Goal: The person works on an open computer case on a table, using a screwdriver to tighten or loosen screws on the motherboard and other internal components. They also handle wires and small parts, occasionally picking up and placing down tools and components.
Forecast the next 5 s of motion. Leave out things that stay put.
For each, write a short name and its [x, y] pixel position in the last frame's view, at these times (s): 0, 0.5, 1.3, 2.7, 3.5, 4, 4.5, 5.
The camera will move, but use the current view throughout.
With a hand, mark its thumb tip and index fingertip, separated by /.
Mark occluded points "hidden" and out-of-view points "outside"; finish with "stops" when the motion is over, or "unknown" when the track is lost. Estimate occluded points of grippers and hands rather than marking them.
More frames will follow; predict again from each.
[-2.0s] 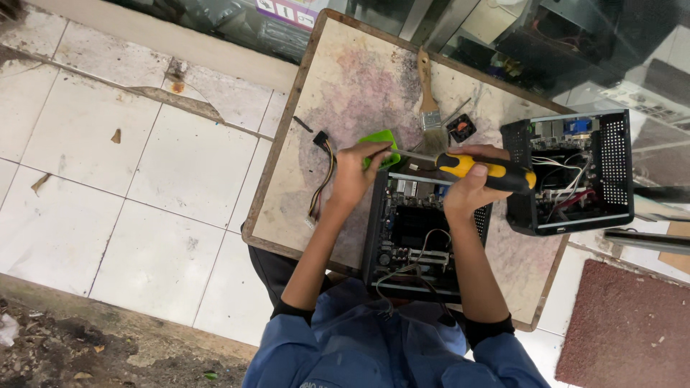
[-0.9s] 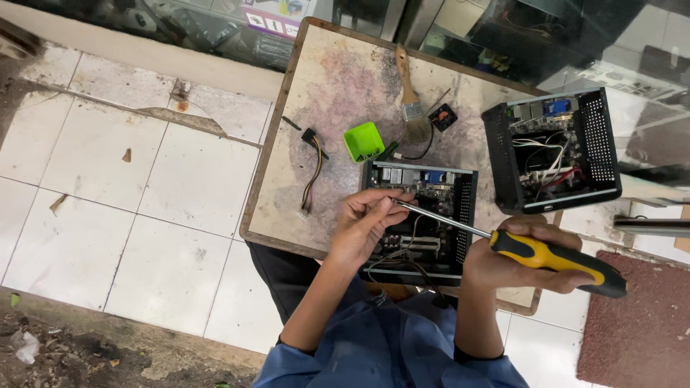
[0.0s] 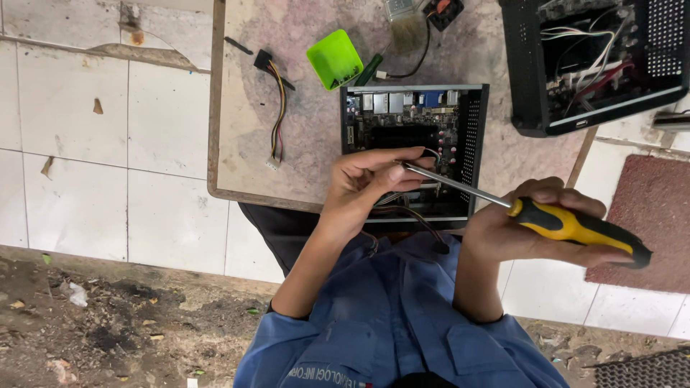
yellow and black screwdriver: [537, 216] [552, 188] [617, 240] [607, 266] [589, 259] [584, 255] [592, 262] [591, 260]
small screw: [404, 165] [436, 161] [517, 201] [504, 222] [489, 221] [486, 220] [496, 221] [495, 219]
left hand: [403, 172]/[419, 150] [314, 172]/[329, 160] [302, 220]/[314, 220] [409, 170]/[379, 107] [403, 173]/[382, 119] [413, 165]/[388, 125] [413, 178]/[409, 111] [418, 171]/[416, 122]
right hand: [606, 264]/[573, 200] [602, 215]/[581, 171] [673, 270]/[650, 242] [677, 293]/[644, 274] [657, 283]/[626, 266] [650, 282]/[627, 262] [658, 290]/[619, 268] [660, 289]/[620, 261]

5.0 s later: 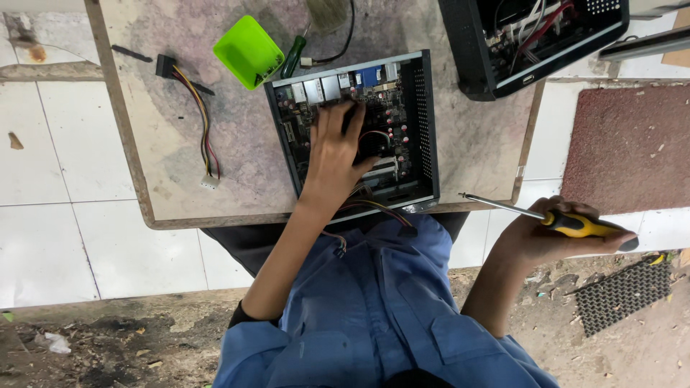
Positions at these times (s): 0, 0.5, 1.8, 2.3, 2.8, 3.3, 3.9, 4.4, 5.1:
yellow and black screwdriver: [561, 221] [558, 220] [560, 221] [560, 219] [556, 218] [554, 217] [555, 213] [524, 184] [526, 181]
small screw: [461, 194] [460, 192] [464, 193] [463, 192] [459, 192] [457, 190] [457, 185] [422, 163] [427, 158]
left hand: [375, 158]/[362, 107] [374, 158]/[365, 109] [377, 158]/[367, 109] [377, 159]/[366, 108] [378, 157]/[367, 109] [377, 158]/[367, 109] [376, 157]/[367, 108] [374, 161]/[366, 111] [303, 113]/[305, 46]
right hand: [629, 242]/[588, 217] [626, 241]/[581, 214] [625, 240]/[583, 218] [624, 238]/[592, 218] [621, 237]/[584, 218] [619, 238]/[582, 214] [618, 236]/[595, 209] [593, 202]/[559, 177] [596, 193]/[559, 178]

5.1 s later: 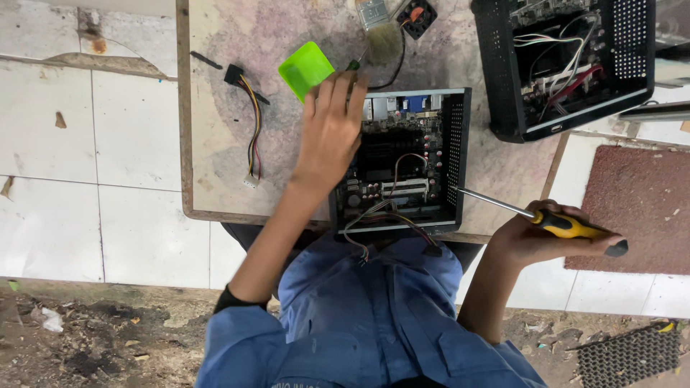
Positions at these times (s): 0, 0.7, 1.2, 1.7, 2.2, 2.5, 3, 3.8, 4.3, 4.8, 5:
yellow and black screwdriver: [549, 221] [552, 229] [549, 228] [549, 228] [557, 231] [562, 231] [565, 229] [571, 240] [582, 248] stops
small screw: [456, 188] [456, 192] [454, 194] [453, 193] [461, 194] [464, 193] [467, 191] [472, 197] [488, 202] stops
left hand: [348, 130]/[364, 74] [370, 125]/[376, 89] [374, 125]/[381, 84] [370, 118]/[384, 85] [381, 114]/[398, 80] [421, 97]/[432, 84] [414, 90]/[436, 84] [420, 93]/[435, 84] [441, 108]/[433, 80] [434, 105]/[430, 89] [432, 104]/[430, 87]
right hand: [617, 241]/[581, 222] [619, 251]/[590, 232] [613, 249]/[580, 227] [614, 250]/[577, 227] [624, 255]/[585, 229] [627, 255]/[588, 230] [630, 254]/[584, 228] [639, 266]/[595, 238] [650, 277]/[605, 250] stops

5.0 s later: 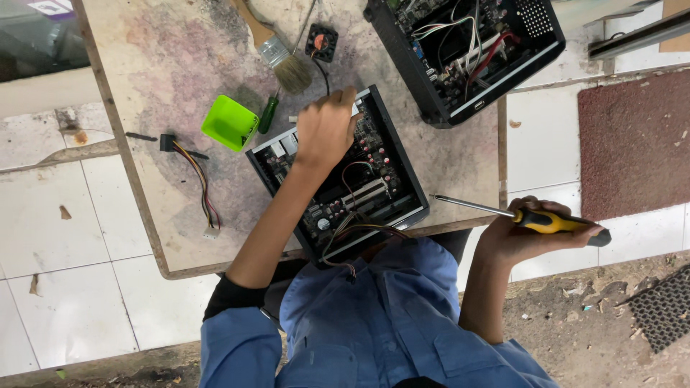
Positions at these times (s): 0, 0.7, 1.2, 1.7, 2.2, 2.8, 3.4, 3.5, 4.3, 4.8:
yellow and black screwdriver: [529, 218] [521, 224] [514, 228] [518, 229] [514, 230] [502, 232] [500, 225] [493, 205] [334, 42] [335, 39]
open black computer case with motherboard: [341, 175] [340, 175] [339, 174] [340, 172] [340, 168] [343, 170] [342, 172] [344, 171] [347, 192] [347, 192]
small screw: [432, 195] [423, 202] [413, 200] [417, 201] [413, 203] [398, 197] [390, 194] [378, 182] [252, 69] [256, 50]
left hand: [357, 115]/[347, 102] [359, 115]/[349, 97] [397, 173]/[369, 109] [370, 186]/[328, 104] [388, 178]/[327, 102] [374, 182]/[330, 103] [373, 182]/[327, 102] [373, 182]/[327, 101] [359, 191]/[323, 122] [359, 193]/[322, 123]
right hand: [595, 233]/[550, 216] [590, 237]/[552, 219] [581, 252]/[544, 224] [585, 254]/[552, 222] [581, 253]/[549, 223] [573, 261]/[535, 228] [571, 252]/[540, 216] [567, 228]/[527, 197] [343, 9]/[353, 34] [346, 19]/[351, 39]

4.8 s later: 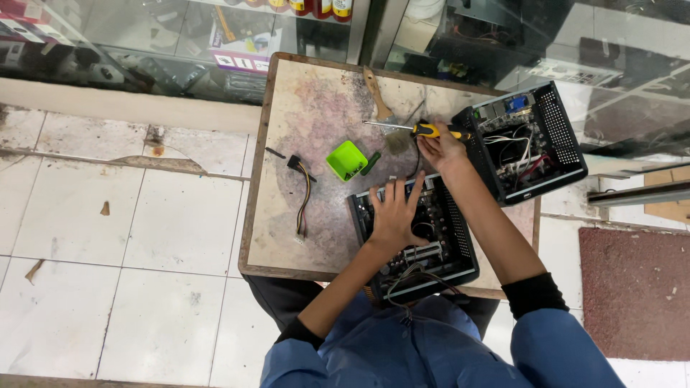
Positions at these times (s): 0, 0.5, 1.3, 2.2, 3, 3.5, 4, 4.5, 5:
yellow and black screwdriver: [423, 129] [423, 131] [425, 141] stops
left hand: [425, 237]/[422, 173] [424, 236]/[423, 172] [428, 236]/[427, 172] [430, 235]/[431, 173] [439, 235]/[428, 176] [437, 239]/[433, 177] [436, 216]/[425, 176] [381, 214]/[379, 186] [384, 209]/[380, 189]
right hand: [437, 119]/[432, 133] [427, 131]/[430, 139] [462, 142]/[450, 150] [461, 216]/[457, 211] [429, 245]/[439, 208] [440, 234]/[441, 205] [431, 242]/[440, 210] [442, 198]/[445, 180] [418, 196]/[412, 178]

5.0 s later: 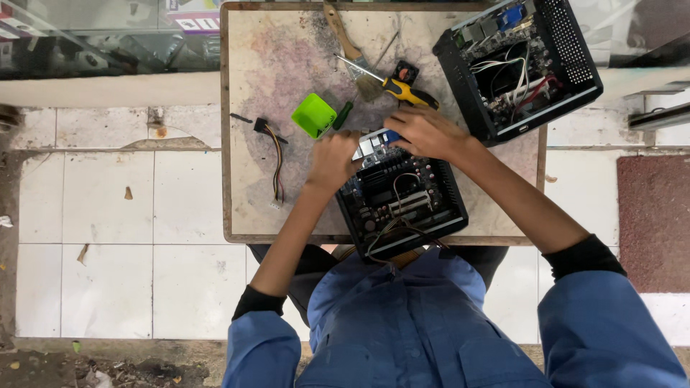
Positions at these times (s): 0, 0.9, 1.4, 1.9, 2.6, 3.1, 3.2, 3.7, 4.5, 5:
open black computer case with motherboard: [399, 194] [402, 186] [401, 186] [401, 187] [401, 188] [397, 187] [397, 185] [395, 186] [394, 181] [394, 180]
left hand: [360, 163]/[353, 142] [357, 161]/[357, 141] [358, 164]/[358, 140] [359, 164]/[359, 138] [359, 165]/[357, 140] [383, 133]/[348, 80] [391, 127]/[358, 74] [400, 138]/[395, 123] [404, 130]/[391, 121] [401, 128]/[390, 118]
right hand: [394, 144]/[383, 125] [417, 140]/[433, 127] [415, 133]/[413, 101] [407, 131]/[397, 112] [406, 124]/[406, 117] [408, 126]/[407, 120] [410, 127]/[407, 118] [415, 130]/[420, 100] [448, 162]/[449, 151] [468, 193]/[467, 188]

